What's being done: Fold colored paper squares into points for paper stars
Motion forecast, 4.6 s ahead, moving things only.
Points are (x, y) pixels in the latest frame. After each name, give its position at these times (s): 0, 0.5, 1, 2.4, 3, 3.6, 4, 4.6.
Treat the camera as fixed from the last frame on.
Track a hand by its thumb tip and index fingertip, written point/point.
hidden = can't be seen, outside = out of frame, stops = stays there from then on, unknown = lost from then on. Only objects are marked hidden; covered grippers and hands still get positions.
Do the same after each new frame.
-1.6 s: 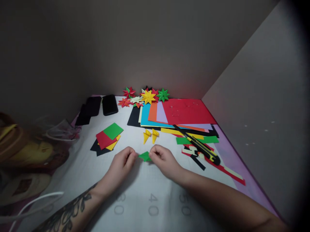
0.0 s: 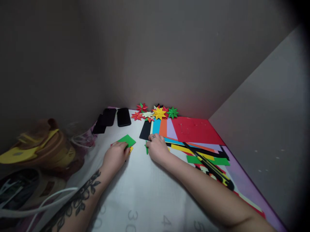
green paper square: (126, 141) (127, 141) (128, 140) (157, 164) (157, 164) (159, 166) (160, 167) (158, 165)
left hand: (129, 148)/(128, 149) (130, 148)/(127, 149) (131, 142)/(127, 145) (155, 161)/(150, 160) (154, 161)/(153, 156) (156, 168)/(154, 173) (156, 169)/(153, 175) (153, 165)/(150, 168)
right hand: (150, 147)/(148, 148) (157, 185)/(150, 185) (157, 187)/(150, 187) (167, 170)/(160, 170) (164, 164)/(166, 166) (164, 166)/(168, 169) (164, 166)/(168, 169) (165, 164)/(168, 160)

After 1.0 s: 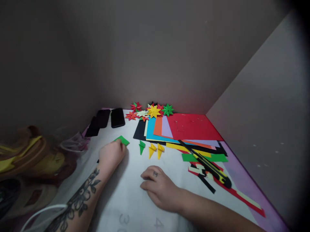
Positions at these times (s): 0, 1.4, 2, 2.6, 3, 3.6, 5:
green paper square: (122, 141) (149, 166) (149, 165) (151, 167) (152, 168) (151, 166) (151, 175)
left hand: (123, 144)/(120, 147) (145, 163)/(141, 162) (145, 163)/(145, 157) (147, 170)/(145, 175) (147, 170)/(144, 177) (144, 167)/(141, 170) (153, 192)/(150, 185)
right hand: (149, 190)/(141, 190) (158, 172)/(150, 172) (155, 165)/(158, 167) (155, 167)/(160, 170) (155, 168)/(160, 170) (157, 165)/(160, 160) (155, 185)/(159, 175)

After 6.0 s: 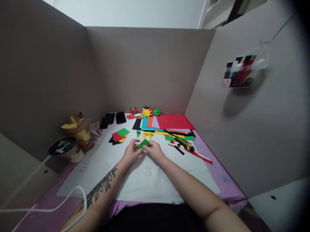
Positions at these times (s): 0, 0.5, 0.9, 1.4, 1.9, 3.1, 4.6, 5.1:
green paper square: (143, 144) (141, 145) (141, 144) (143, 150) (142, 148) (141, 152) stops
left hand: (143, 149)/(140, 142) (138, 149)/(138, 142) (137, 148)/(138, 142) (139, 151)/(141, 143) (138, 150)/(139, 144) (138, 160)/(145, 160) stops
right hand: (145, 146)/(146, 148) (151, 141)/(150, 141) (148, 141)/(147, 143) (147, 147)/(147, 145) (149, 151)/(143, 145) (147, 150)/(146, 152) stops

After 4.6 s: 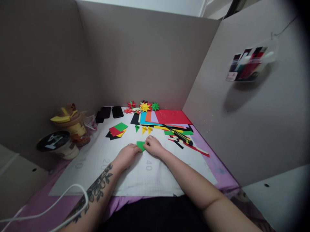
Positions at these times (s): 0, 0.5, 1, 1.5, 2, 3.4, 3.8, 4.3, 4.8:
right hand: (145, 145)/(146, 147) (145, 144)/(146, 147) (144, 146)/(145, 145) (149, 148)/(144, 149) (146, 152)/(140, 153) (148, 153)/(141, 155) (144, 154)/(137, 153) (149, 151)/(145, 154) (148, 150)/(140, 149)

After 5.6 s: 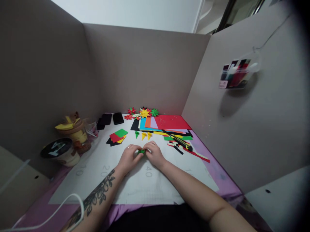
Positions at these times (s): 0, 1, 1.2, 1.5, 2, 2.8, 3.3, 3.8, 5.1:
green paper square: (142, 151) (142, 147) (143, 146) (143, 145) (144, 146) stops
left hand: (141, 153)/(142, 150) (136, 149)/(137, 147) (135, 150)/(138, 146) (139, 150)/(138, 148) (140, 150)/(138, 150) (140, 149)/(135, 147) (140, 151)/(138, 146) (139, 150)/(139, 148) (138, 148)/(135, 146)
right hand: (147, 150)/(142, 151) (149, 148)/(144, 146) (150, 149)/(144, 146) (147, 149)/(146, 147) (147, 147)/(150, 148) (147, 147)/(149, 148) (147, 149)/(148, 146) (149, 146)/(150, 148) (148, 147)/(149, 149)

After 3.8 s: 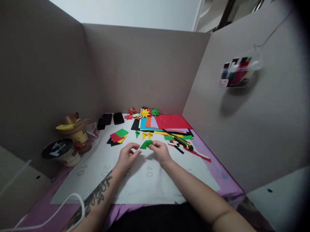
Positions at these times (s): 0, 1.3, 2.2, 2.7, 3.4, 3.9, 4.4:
green paper square: (146, 144) (145, 146) (145, 145) (145, 145) (143, 149) (144, 151) (145, 153)
left hand: (140, 150)/(139, 148) (138, 148)/(135, 146) (138, 149)/(139, 149) (138, 148)/(139, 149) (141, 152)/(139, 155) (141, 153)/(139, 157) (141, 154)/(139, 158)
right hand: (149, 146)/(150, 147) (148, 147)/(149, 149) (147, 148)/(148, 148) (148, 148)/(148, 149) (146, 149)/(148, 151) (146, 150)/(148, 152) (146, 152)/(144, 150)

